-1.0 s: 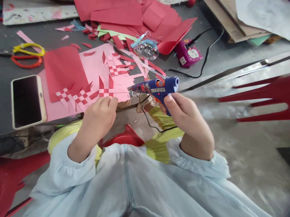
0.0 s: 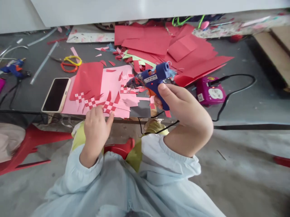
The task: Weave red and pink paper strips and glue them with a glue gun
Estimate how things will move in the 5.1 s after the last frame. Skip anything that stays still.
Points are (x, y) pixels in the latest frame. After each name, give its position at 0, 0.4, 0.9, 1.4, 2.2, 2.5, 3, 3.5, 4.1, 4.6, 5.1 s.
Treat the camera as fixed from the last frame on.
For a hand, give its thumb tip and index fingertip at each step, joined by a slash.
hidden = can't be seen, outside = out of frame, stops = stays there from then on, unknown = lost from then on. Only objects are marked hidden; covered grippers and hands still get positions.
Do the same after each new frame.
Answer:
blue hot glue gun: (153, 78) (171, 82) (173, 84) (179, 87) (161, 94) (150, 94) (140, 95) (138, 98) (135, 98) (136, 97) (133, 95)
red and pink woven paper fish: (108, 107) (109, 106) (110, 101) (118, 89) (120, 93) (119, 91) stops
left hand: (112, 112)/(105, 109) (111, 111)/(104, 105) (102, 102)/(101, 95) (110, 87)/(115, 82) (122, 98)/(121, 99) (115, 94)/(116, 96) (114, 92)/(115, 95) (115, 92)/(115, 95) (115, 92)/(115, 96) (114, 92)/(115, 95) (114, 91)/(114, 94)
right hand: (156, 78)/(161, 102) (172, 86)/(176, 108) (174, 90)/(179, 110) (180, 92)/(185, 113) (165, 98)/(170, 116) (153, 98)/(158, 114) (140, 99)/(147, 113) (136, 102)/(147, 115) (134, 103)/(145, 116) (134, 102)/(146, 115) (131, 100)/(141, 112)

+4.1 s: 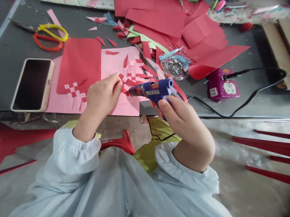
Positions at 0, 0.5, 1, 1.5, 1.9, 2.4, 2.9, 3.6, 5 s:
blue hot glue gun: (154, 91) (155, 90) (149, 87) (160, 90) (161, 91) (159, 91) (159, 90) (182, 85) (180, 85)
left hand: (119, 83)/(118, 88) (118, 82)/(118, 87) (118, 81)/(117, 85) (118, 82)/(118, 86) (117, 82)/(118, 86) (118, 81)/(117, 85) (119, 82)/(117, 86) (119, 95)/(121, 99) (119, 99)/(122, 100)
right hand: (157, 99)/(162, 114) (158, 98)/(164, 113) (152, 94)/(157, 109) (163, 97)/(169, 114) (163, 99)/(171, 115) (162, 99)/(167, 115) (163, 97)/(168, 113) (188, 93)/(187, 115) (184, 93)/(183, 114)

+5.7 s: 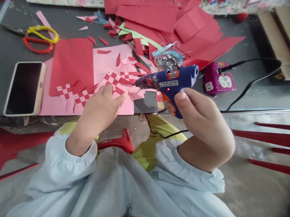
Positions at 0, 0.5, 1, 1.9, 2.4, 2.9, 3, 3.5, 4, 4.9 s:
blue hot glue gun: (169, 82) (168, 82) (167, 83) (169, 82) (172, 82) (179, 82) (182, 80) (187, 77) (179, 79) (152, 88)
red and pink woven paper fish: (111, 81) (111, 81) (111, 80) (110, 80) (118, 79) (117, 78) (116, 79) (110, 83) (113, 88) (114, 88)
left hand: (114, 103)/(124, 94) (112, 99)/(115, 99) (110, 100)/(114, 97) (111, 90)/(106, 78) (112, 86)/(113, 67) (110, 79)/(103, 67) (110, 79)/(103, 68) (104, 80)/(103, 71) (116, 97)/(118, 102) (116, 93)/(119, 90)
right hand: (173, 90)/(174, 111) (173, 91)/(175, 111) (170, 91)/(175, 111) (175, 89)/(175, 109) (180, 93)/(177, 111) (186, 93)/(182, 112) (190, 92)/(183, 111) (194, 89)/(184, 109) (186, 88)/(180, 109) (158, 95)/(159, 109)

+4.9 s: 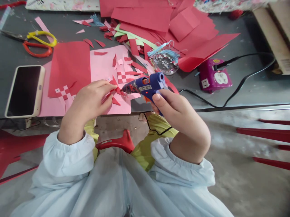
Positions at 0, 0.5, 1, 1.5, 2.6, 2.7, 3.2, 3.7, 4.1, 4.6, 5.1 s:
blue hot glue gun: (146, 87) (145, 87) (145, 87) (145, 87) (142, 85) (143, 85) (152, 89) (152, 90) (153, 90) (168, 83) (166, 83)
left hand: (113, 93)/(116, 90) (113, 92)/(115, 90) (113, 94)/(116, 91) (113, 95)/(117, 91) (113, 93)/(117, 90) (113, 93)/(116, 90) (113, 93)/(115, 91) (111, 94)/(115, 89) (109, 96)/(117, 96) (110, 98)/(117, 97) (111, 99)/(118, 99)
right hand: (152, 94)/(155, 107) (146, 93)/(154, 107) (147, 94)/(155, 108) (147, 93)/(156, 108) (145, 92)/(148, 105) (145, 93)/(151, 106) (153, 97)/(163, 111) (153, 98)/(165, 112) (156, 97)/(167, 114) (175, 91)/(174, 113) (172, 91)/(174, 113)

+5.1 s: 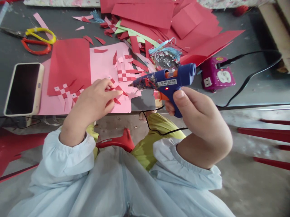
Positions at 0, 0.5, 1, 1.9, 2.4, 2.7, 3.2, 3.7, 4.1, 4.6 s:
blue hot glue gun: (168, 81) (167, 81) (165, 82) (164, 83) (164, 82) (163, 82) (163, 82) (169, 75) stops
left hand: (111, 98)/(118, 97) (110, 98)/(118, 94) (111, 98)/(117, 95) (112, 100)/(119, 95) (110, 100)/(119, 94) (112, 101)/(119, 95) (111, 96)/(116, 94) (110, 98)/(118, 91) (111, 99)/(117, 94) (97, 85)/(102, 73)
right hand: (174, 89)/(175, 112) (171, 89)/(173, 110) (168, 91)/(172, 110) (165, 90)/(170, 109) (169, 90)/(170, 110) (169, 90)/(171, 110) (168, 90)/(170, 109) (175, 83)/(173, 104) stops

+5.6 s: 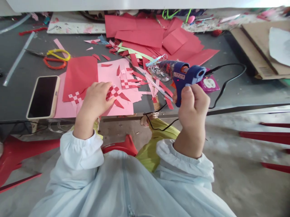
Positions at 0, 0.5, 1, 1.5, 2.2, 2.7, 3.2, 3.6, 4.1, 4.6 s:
blue hot glue gun: (180, 74) (174, 76) (168, 72) (154, 72) (161, 63) (166, 63) (165, 64) (165, 65) (164, 67) (162, 68)
red and pink woven paper fish: (114, 92) (111, 88) (76, 79) (32, 69) (88, 95) (105, 98) (90, 87) (86, 80) (96, 78) (102, 79)
left hand: (113, 96)/(113, 86) (111, 88)/(108, 88) unknown
right hand: (185, 85)/(183, 103) (177, 86)/(174, 102) (162, 90)/(165, 97) (150, 90)/(153, 96) (152, 83)/(156, 88) (157, 82)/(162, 90) unknown

